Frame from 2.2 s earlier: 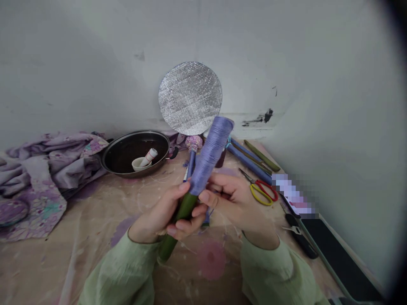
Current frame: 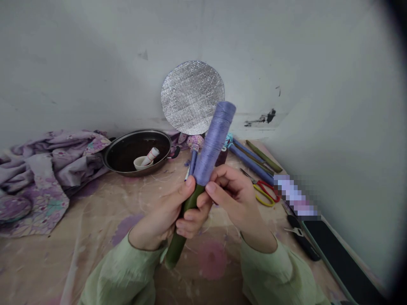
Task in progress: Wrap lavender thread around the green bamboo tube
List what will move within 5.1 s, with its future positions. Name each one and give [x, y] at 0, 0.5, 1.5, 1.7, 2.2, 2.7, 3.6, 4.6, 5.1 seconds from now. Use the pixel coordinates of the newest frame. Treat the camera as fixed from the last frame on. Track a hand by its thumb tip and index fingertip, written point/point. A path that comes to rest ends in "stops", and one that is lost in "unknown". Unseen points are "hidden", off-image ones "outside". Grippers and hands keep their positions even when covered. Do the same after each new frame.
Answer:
green bamboo tube half wrapped in lavender thread: [201, 180] [200, 191] [199, 173] [201, 173] [202, 176] [199, 178] [220, 163] [210, 155] [209, 165]
left hand: [197, 174]/[195, 207] [200, 201]/[194, 234] [200, 170]/[199, 202] [201, 169]/[200, 200] [203, 172]/[196, 206] [201, 172]/[191, 208] [212, 186]/[205, 164] [202, 184]/[198, 161] [205, 184]/[205, 164]
right hand: [203, 183]/[209, 189] [193, 201]/[188, 199] [205, 183]/[212, 190] [210, 179]/[217, 187] [205, 181]/[211, 186] [202, 182]/[206, 189] [209, 176]/[207, 176] [214, 172]/[217, 178] [212, 173]/[214, 180]

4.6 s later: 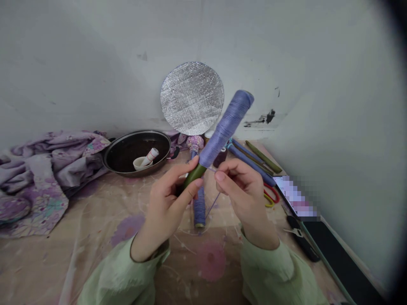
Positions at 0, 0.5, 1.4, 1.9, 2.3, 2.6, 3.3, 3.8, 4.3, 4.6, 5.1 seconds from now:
green bamboo tube half wrapped in lavender thread: [210, 155] [209, 165] [210, 171] [221, 162] [212, 154] [213, 157] [212, 173] [220, 159] [209, 154] [212, 161] [212, 168]
left hand: [202, 184]/[198, 161] [205, 184]/[205, 164] [205, 186]/[207, 179] [203, 190]/[213, 171] [197, 183]/[203, 165] [200, 184]/[203, 169] [207, 199]/[204, 182] [203, 191]/[216, 170] [198, 182]/[201, 162] [200, 184]/[202, 166] [195, 186]/[205, 171]
right hand: [214, 172]/[217, 178] [212, 173]/[214, 180] [205, 179]/[205, 185] [213, 173]/[212, 175] [209, 176]/[214, 179] [213, 173]/[217, 178] [211, 180]/[204, 175] [210, 168]/[210, 171] [211, 173]/[216, 179] [215, 170]/[219, 179] [213, 176]/[214, 178]

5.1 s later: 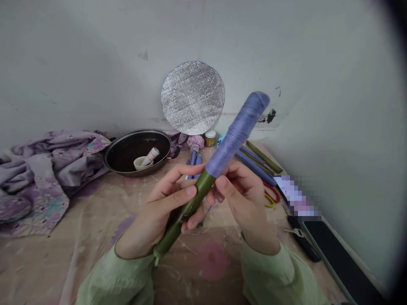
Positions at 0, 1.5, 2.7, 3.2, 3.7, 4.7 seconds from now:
green bamboo tube half wrapped in lavender thread: [214, 169] [212, 157] [222, 170] [224, 165] [223, 168] [210, 170]
left hand: [196, 187]/[206, 172] [203, 190]/[204, 162] [205, 195]/[213, 171] [211, 202]/[215, 171] [207, 201]/[213, 169] [199, 175]/[206, 200]
right hand: [215, 177]/[216, 179] [225, 172]/[225, 176] [217, 181]/[215, 185] [222, 177]/[217, 172] [225, 179]/[228, 156] [200, 186]/[205, 177]

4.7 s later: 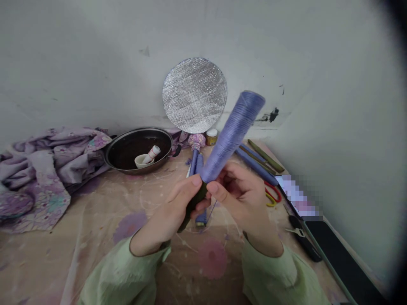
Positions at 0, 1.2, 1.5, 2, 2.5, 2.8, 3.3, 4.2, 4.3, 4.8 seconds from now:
green bamboo tube half wrapped in lavender thread: [211, 169] [207, 170] [206, 173] [204, 186] [212, 170] [208, 170] [205, 169] [204, 178] [205, 179] [213, 196]
left hand: [200, 174]/[207, 200] [205, 177]/[200, 207] [206, 186]/[197, 211] [201, 200]/[189, 230] [207, 187]/[210, 206] [199, 174]/[206, 200] [199, 177]/[205, 197] [197, 181]/[196, 215] [197, 180]/[196, 218] [197, 196]/[205, 239]
right hand: [200, 186]/[206, 177] [208, 184]/[214, 191] [207, 185]/[213, 191] [200, 200]/[196, 205] [202, 185]/[206, 183] [200, 193]/[200, 180] [208, 186]/[215, 195] [200, 192]/[208, 185] [201, 192]/[201, 180] [198, 216]/[203, 215]

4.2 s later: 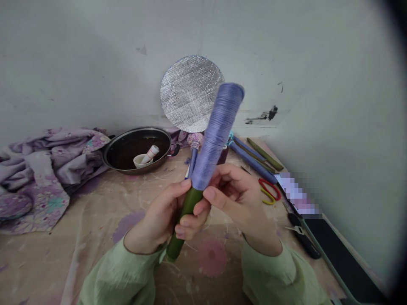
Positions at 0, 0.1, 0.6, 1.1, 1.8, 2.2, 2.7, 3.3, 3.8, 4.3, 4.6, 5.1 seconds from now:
green bamboo tube half wrapped in lavender thread: [202, 177] [202, 178] [210, 195] [210, 169] [202, 173] [204, 172] [203, 176] [211, 170] [201, 169] [200, 175] [202, 180] [204, 167]
left hand: [194, 180]/[194, 214] [194, 179]/[194, 217] [194, 195]/[202, 238] [207, 184]/[209, 197] [197, 170]/[199, 202] [203, 176]/[199, 205] [194, 178]/[189, 213] [204, 177]/[210, 202] [203, 172]/[201, 195] [198, 176]/[193, 208] [196, 179]/[197, 219] [202, 173]/[201, 191]
right hand: [197, 191]/[205, 184] [198, 191]/[198, 179] [195, 215]/[200, 214] [198, 187]/[202, 188] [202, 189]/[209, 194] [201, 185]/[211, 193] [200, 190]/[202, 186] [202, 194]/[205, 184] [200, 186]/[203, 182] [199, 186]/[204, 188] [198, 188]/[192, 187] [196, 180]/[197, 179]

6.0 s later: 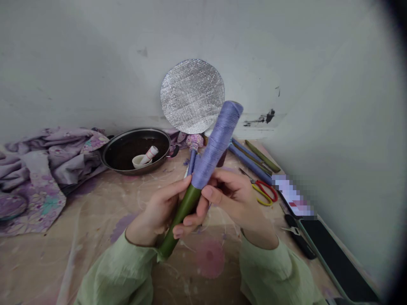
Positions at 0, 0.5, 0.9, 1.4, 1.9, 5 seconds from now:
green bamboo tube half wrapped in lavender thread: [201, 177] [204, 169] [207, 174] [210, 168] [209, 171] [53, 148]
left hand: [197, 175]/[200, 215] [199, 173]/[203, 194] [201, 175]/[206, 202] [206, 179]/[208, 181] [203, 175]/[203, 190] [81, 161]/[121, 172]
right hand: [197, 186]/[195, 192] [197, 184]/[199, 183] [199, 187]/[203, 187] [205, 185]/[204, 176] [205, 187]/[208, 180] [224, 209]/[224, 205]

